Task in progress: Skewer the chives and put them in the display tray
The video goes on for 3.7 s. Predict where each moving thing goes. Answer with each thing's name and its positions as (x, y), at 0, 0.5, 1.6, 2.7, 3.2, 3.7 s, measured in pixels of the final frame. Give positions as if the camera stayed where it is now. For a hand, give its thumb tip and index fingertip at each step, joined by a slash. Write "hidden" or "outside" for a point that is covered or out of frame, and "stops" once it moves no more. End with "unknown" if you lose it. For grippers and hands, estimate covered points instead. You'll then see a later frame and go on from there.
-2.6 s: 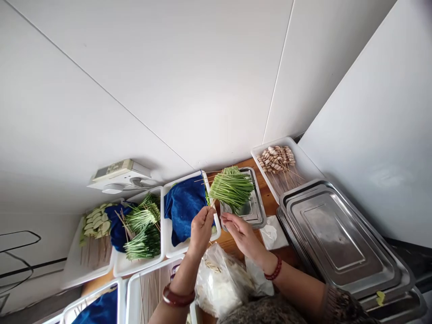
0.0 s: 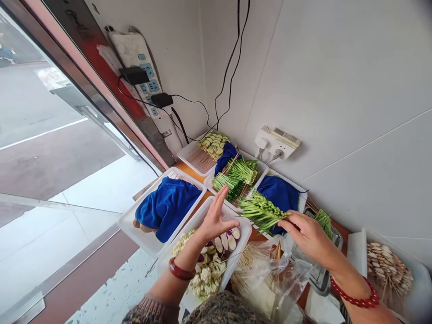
bunch of skewered green chives: (262, 212) (245, 202) (227, 183) (230, 182) (237, 184) (237, 184)
left hand: (239, 225)/(232, 192) (245, 208)/(246, 201) (232, 193)/(229, 192) (227, 189)/(225, 177) (232, 181)/(224, 170) unknown
right hand: (279, 219)/(282, 232) (252, 191)/(255, 194) (224, 171)/(226, 174) (227, 188)/(229, 176) (294, 195)/(294, 188) (320, 196)/(315, 195)

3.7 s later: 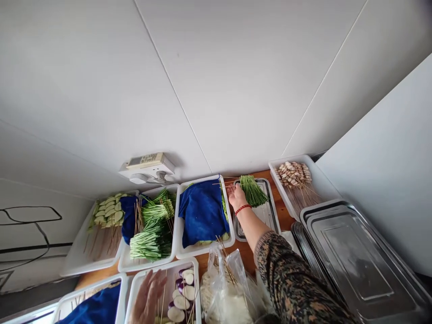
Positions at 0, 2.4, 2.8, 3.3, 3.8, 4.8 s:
bunch of skewered green chives: (252, 191) (149, 223) (152, 219) (156, 219) (142, 227) (152, 223)
right hand: (230, 179)/(230, 178) (156, 210)/(157, 211) (160, 209)/(161, 208) (162, 210)/(161, 210) (146, 220)/(139, 214) (194, 214)/(193, 207)

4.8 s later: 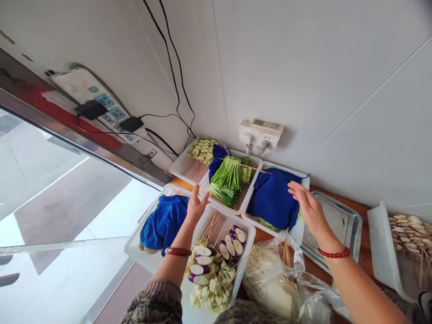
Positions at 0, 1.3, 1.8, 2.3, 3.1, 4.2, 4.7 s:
clear bag of pale skewers: (280, 279) (268, 270) (266, 277) (266, 276) (259, 274) (268, 262) (268, 265)
dark blue cloth: (273, 198) (273, 198) (273, 198) (273, 198) (273, 198) (279, 187) (280, 188)
left hand: (209, 192)/(200, 184) (272, 265)/(273, 262) (268, 267)/(265, 265) (284, 291)/(283, 298) (270, 249)/(267, 251) (297, 225)/(301, 218) (291, 208)/(291, 209)
right hand: (298, 190)/(289, 183) (347, 317)/(337, 318) (360, 322)/outside (337, 287)/(326, 299) unknown

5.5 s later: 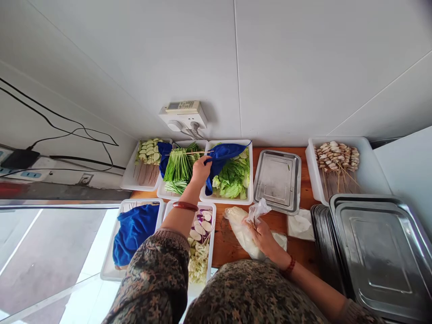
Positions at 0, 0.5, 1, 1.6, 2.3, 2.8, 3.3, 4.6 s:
clear bag of pale skewers: (246, 229) (247, 235) (249, 194) (210, 187) (214, 186) (216, 183) (232, 181) (214, 184)
dark blue cloth: (220, 158) (217, 158) (211, 161) (202, 162) (196, 164) (198, 162) (213, 171) (194, 156)
left hand: (211, 163)/(213, 159) (206, 152)/(211, 149) (198, 157)/(202, 151) (195, 152)/(194, 157) (193, 160)/(196, 164) (188, 155)/(192, 157) (231, 193)/(229, 179) (182, 148)/(186, 149)
right hand: (246, 222)/(244, 225) (253, 223)/(248, 231) (254, 180)/(248, 189) (204, 168)/(211, 179) (213, 169)/(214, 164) (226, 171)/(221, 161) (230, 174)/(229, 161) (220, 174)/(220, 166)

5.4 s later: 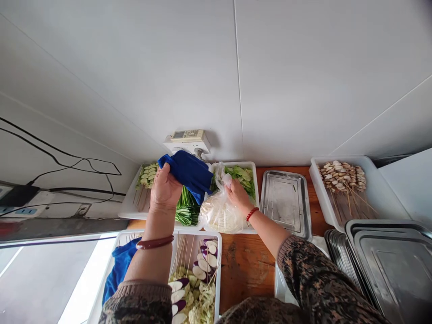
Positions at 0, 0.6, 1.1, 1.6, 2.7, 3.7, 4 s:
clear bag of pale skewers: (221, 208) (224, 210) (232, 205) (321, 204) (335, 241) (351, 258) outside
dark blue cloth: (190, 173) (190, 175) (188, 184) (211, 195) (264, 266) stops
white tray of lettuce: (232, 196) (232, 196) (232, 196) (232, 196) (232, 196) (249, 193) (250, 210)
left hand: (167, 163)/(171, 161) (168, 168)/(171, 167) (165, 178)/(167, 177) (193, 195)/(197, 189) (252, 272)/(250, 258) (248, 228)/(244, 221) (236, 258)/(231, 247)
right hand: (225, 185)/(225, 181) (228, 189)/(226, 187) (244, 184)/(240, 186) (358, 177)/(345, 173) (380, 215)/(368, 200) (421, 242)/(393, 227) outside

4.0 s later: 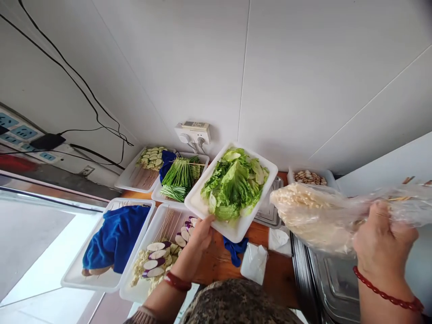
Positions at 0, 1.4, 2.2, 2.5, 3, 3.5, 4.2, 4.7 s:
clear bag of pale skewers: (319, 218) (224, 193) (224, 193) (224, 193) (223, 194) (224, 196) (224, 197) (225, 204)
white tray of lettuce: (232, 189) (165, 229) (102, 254) (127, 235) (133, 235) (130, 233) (131, 231) (124, 230)
small steel tray: (269, 205) (263, 197) (228, 195) stops
left hand: (216, 217)/(213, 209) (165, 269)/(149, 253) (109, 307)/(100, 287) (124, 286)/(116, 269) (126, 284)/(120, 268) (128, 281)/(121, 264) (130, 280)/(122, 262) (127, 274)/(118, 259)
right hand: (375, 203)/(364, 198) (278, 192)/(280, 190) (245, 192)/(245, 189) (235, 199)/(230, 194) (231, 191)/(221, 185) unknown

